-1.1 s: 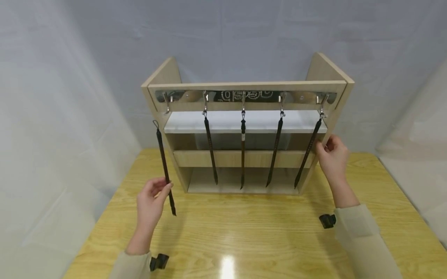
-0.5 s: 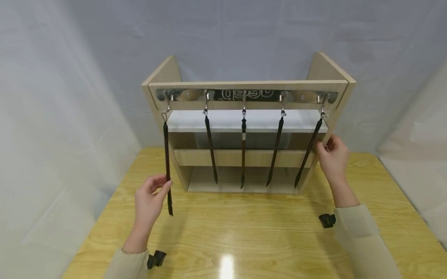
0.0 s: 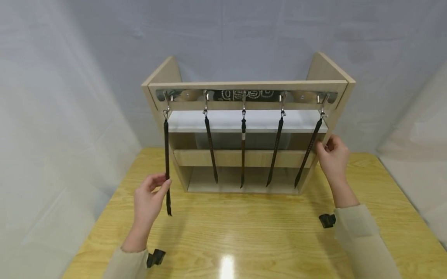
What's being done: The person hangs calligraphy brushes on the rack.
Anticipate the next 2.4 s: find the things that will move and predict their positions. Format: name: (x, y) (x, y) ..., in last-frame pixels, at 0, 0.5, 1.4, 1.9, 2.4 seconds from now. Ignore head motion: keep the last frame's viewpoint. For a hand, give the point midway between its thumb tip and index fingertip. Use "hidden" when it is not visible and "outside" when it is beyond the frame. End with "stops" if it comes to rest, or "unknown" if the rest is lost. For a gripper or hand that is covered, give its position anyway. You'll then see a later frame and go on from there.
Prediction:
dark calligraphy brush: (168, 167) (170, 166) (180, 155) stops
left hand: (165, 176) (168, 175) (179, 164) stops

